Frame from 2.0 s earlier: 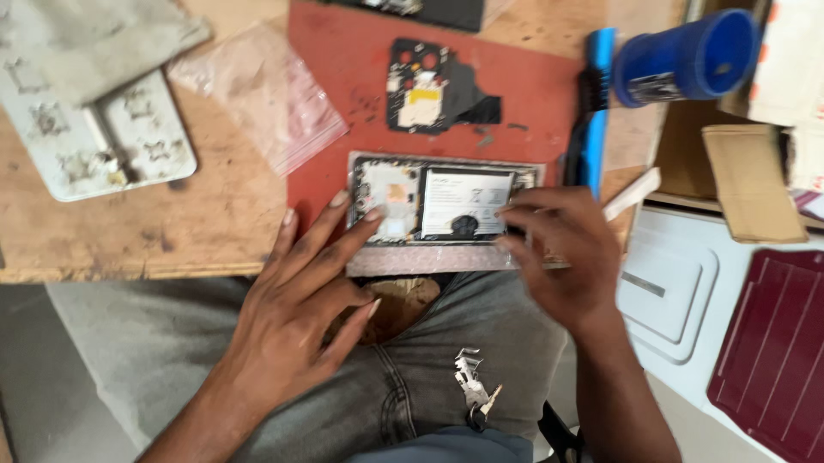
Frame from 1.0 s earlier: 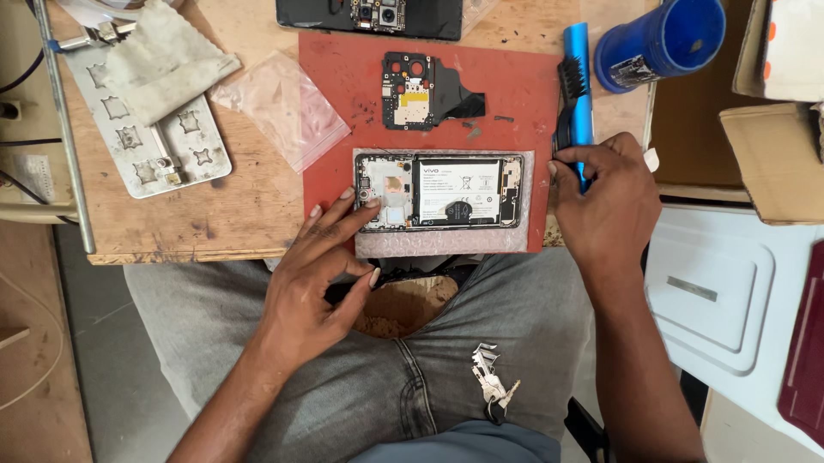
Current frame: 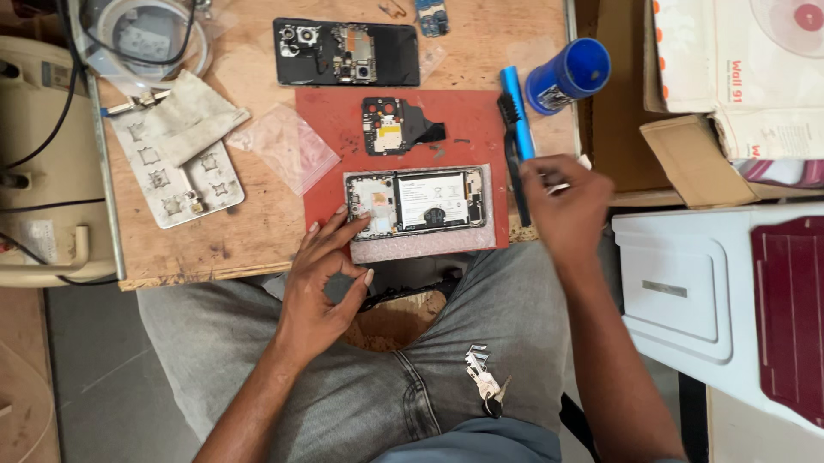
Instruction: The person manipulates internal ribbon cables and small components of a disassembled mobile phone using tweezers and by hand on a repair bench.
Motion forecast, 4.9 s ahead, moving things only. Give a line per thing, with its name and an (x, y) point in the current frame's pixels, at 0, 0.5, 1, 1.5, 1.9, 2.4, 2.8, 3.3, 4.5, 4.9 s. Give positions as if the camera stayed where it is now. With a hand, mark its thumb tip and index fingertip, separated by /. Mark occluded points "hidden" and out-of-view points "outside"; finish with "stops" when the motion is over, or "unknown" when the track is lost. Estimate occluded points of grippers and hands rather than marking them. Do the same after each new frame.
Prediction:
metal tweezers: hidden hidden (538, 212) (492, 233) (492, 235) (491, 239) (487, 239) (480, 245) (472, 241) (471, 247)
right hand: (531, 168)/(529, 166) (544, 141)/(552, 137) (489, 214)/(493, 207) (449, 233)/(452, 223) (448, 234)/(452, 226) (446, 239)/(449, 228) (444, 241)/(447, 228) (436, 241)/(437, 229) (428, 238)/(431, 228) (426, 245)/(427, 233)

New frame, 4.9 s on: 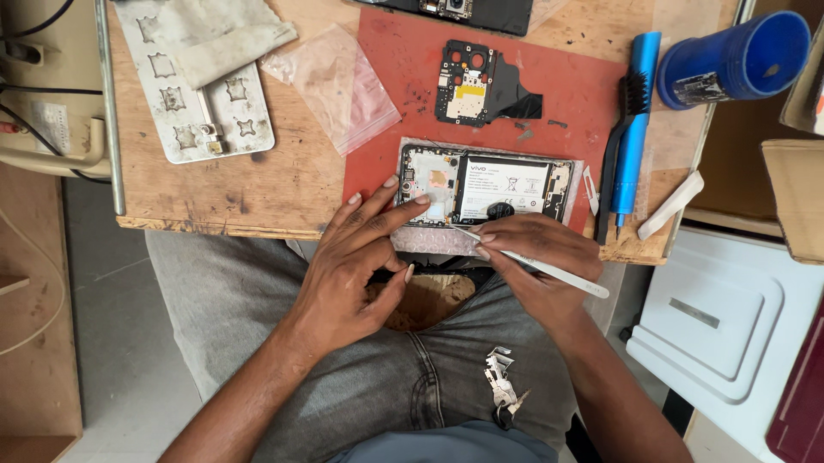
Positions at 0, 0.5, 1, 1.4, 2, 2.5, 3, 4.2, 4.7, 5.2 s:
metal tweezers: (538, 264) (573, 248) (565, 245) (578, 250) (487, 248) (493, 238) (494, 235) (531, 240) (502, 269) (500, 279)
small black plastic strip: hidden hidden hidden hidden hidden hidden hidden (443, 250) (459, 263) (462, 270)
left hand: (405, 270)/(389, 276) (404, 269)/(390, 277) (403, 268)/(391, 277) (405, 267)/(388, 275) (404, 270)/(388, 277) (402, 274)/(387, 280) (406, 273)/(389, 277) (417, 253)/(417, 246) (437, 264)/(443, 261) (440, 271)/(450, 271)
right hand: (482, 247)/(488, 235) (519, 233)/(530, 224) (508, 233)/(517, 224) (547, 231)/(537, 240) (481, 245)/(487, 234) (474, 248)/(483, 218) (483, 242)/(481, 216) (509, 239)/(512, 220) (477, 261)/(481, 242) (484, 278)/(481, 260)

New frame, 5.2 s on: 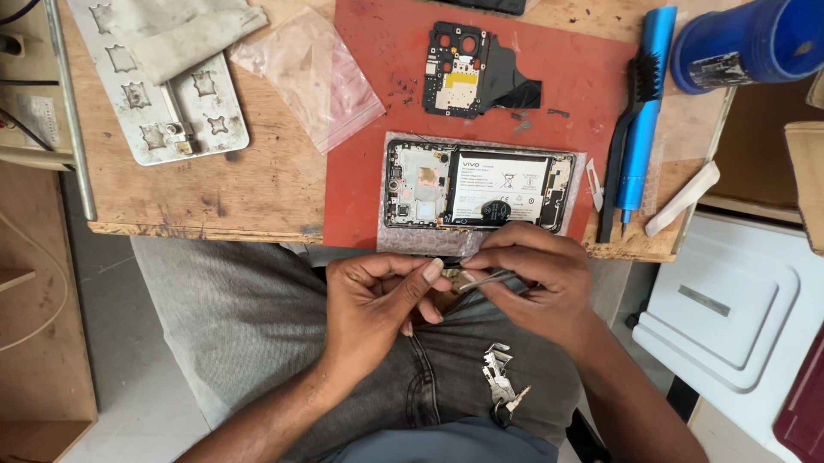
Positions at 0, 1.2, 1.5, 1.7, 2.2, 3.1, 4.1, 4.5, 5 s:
metal tweezers: (492, 278) (499, 251) (490, 249) (493, 245) (493, 243) (510, 237) (483, 247) (489, 240) (490, 238)
small black plastic strip: (452, 268) (442, 227) (451, 227) (456, 225) (456, 224) hidden hidden hidden hidden
left hand: (428, 269)/(439, 268) (403, 240)/(400, 222) (430, 246)/(433, 224) (436, 240)/(439, 225) (424, 245)/(425, 237) (427, 234)/(432, 221) (431, 240)/(431, 219) (425, 243)/(431, 225) (434, 238)/(434, 219)
right hand: (475, 276)/(472, 258) (481, 238)/(486, 223) (483, 246)/(478, 222) (485, 242)/(479, 218) (492, 241)/(477, 214) (500, 236)/(490, 207) (469, 242)/(474, 224) (474, 238)/(475, 218) (474, 237)/(475, 217)

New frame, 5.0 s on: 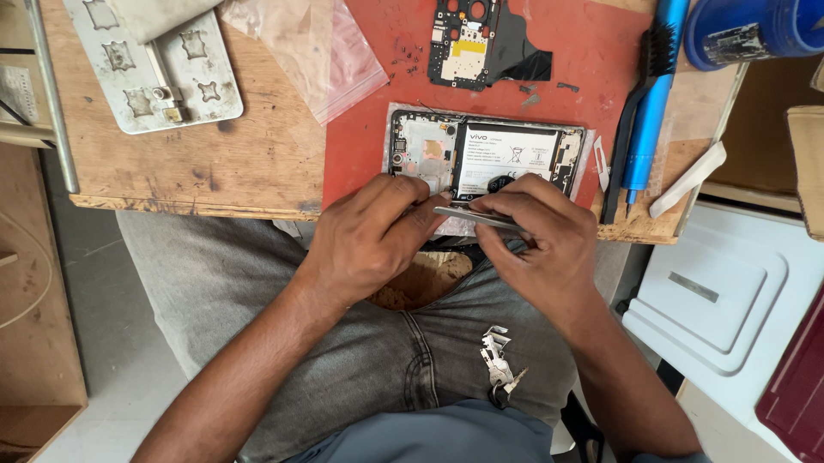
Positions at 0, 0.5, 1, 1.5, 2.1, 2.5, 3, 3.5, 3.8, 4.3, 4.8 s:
metal tweezers: (496, 221) (521, 220) (574, 185) (608, 109) (587, 158) (530, 125) (523, 108) (502, 106) (480, 90) (473, 91) (479, 95)
left hand: (438, 220)/(439, 200) (439, 220)/(436, 187) (447, 221)/(438, 183) (444, 219)/(457, 190) (425, 237)/(418, 196) (417, 246)/(420, 194) (413, 238)/(418, 197) (409, 230)/(418, 196) (408, 229)/(415, 193) (419, 229)/(414, 198) (421, 230)/(415, 200)
right hand: (479, 221)/(480, 199) (505, 219)/(502, 192) (554, 181)/(565, 171) (603, 117)/(604, 100) (525, 183)/(535, 167) (478, 137)/(491, 142) (471, 126)/(486, 126) (457, 121)/(469, 112) (437, 124)/(458, 127) (437, 121)/(455, 131) (444, 133)/(459, 134)

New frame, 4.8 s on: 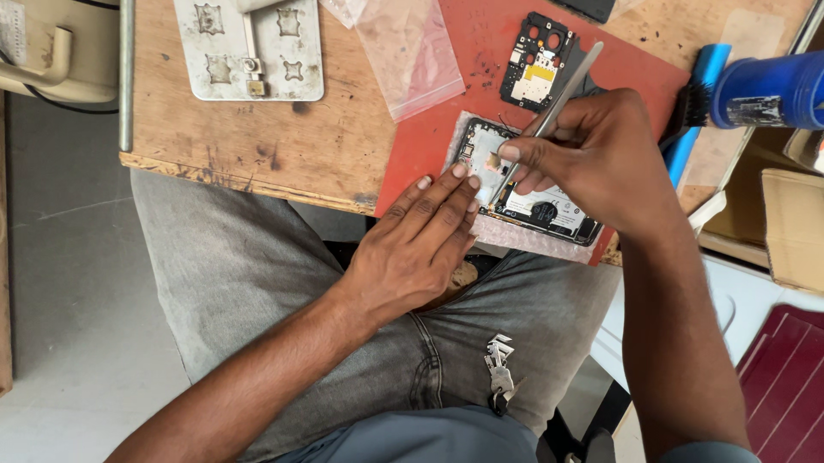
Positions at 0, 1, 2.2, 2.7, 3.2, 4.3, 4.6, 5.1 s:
metal tweezers: (548, 121) (550, 121) (673, 108) (689, 139) (685, 117) (725, 157) stops
opened phone frame with battery: (533, 181) (535, 183) (567, 176) (599, 188) stops
small ribbon cable: hidden hidden (546, 194) (549, 172) (569, 220) (561, 202) (556, 199) (554, 198)
left hand: (469, 239)/(469, 209) (469, 239)/(471, 210) (536, 204)/(536, 188) (529, 184)/(531, 169) (556, 216)/(555, 210) (537, 192)/(535, 196) (532, 190)/(535, 197) (527, 189)/(528, 195)
right hand: (509, 150)/(518, 154) (512, 145)/(520, 153) (624, 115)/(611, 129) (669, 148)/(702, 122) (647, 135)/(659, 134) (588, 202)/(595, 191) (587, 199)/(593, 186) (585, 198)/(587, 182)

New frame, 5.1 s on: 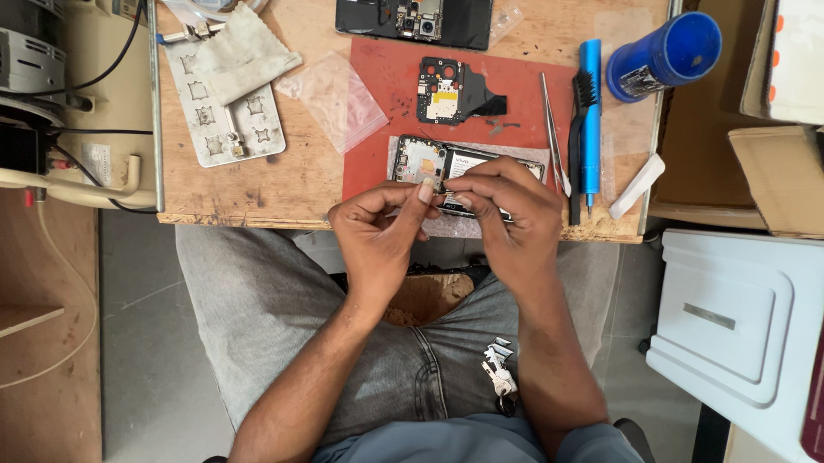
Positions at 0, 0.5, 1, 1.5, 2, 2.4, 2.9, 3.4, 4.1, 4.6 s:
small ribbon cable: (442, 192) (438, 190) (434, 188) (433, 188) (439, 191) (441, 192) (443, 194) (445, 197) (448, 203) (446, 221)
left hand: (422, 191)/(430, 196) (414, 189)/(427, 192) (413, 189)/(434, 194) (413, 188)/(433, 193) (422, 193)/(434, 195) (422, 193)/(432, 196) (425, 195)/(431, 197) (427, 202)/(433, 200) (433, 203)/(435, 202) (432, 217)/(431, 214)
right hand: (462, 186)/(454, 173) (456, 197)/(459, 179) (459, 197)/(451, 178) (455, 198)/(451, 181) (453, 199)/(451, 180) (453, 205)/(458, 174) (457, 206)/(456, 184) (458, 202)/(458, 185) (458, 209)/(459, 193) (462, 229)/(461, 210)

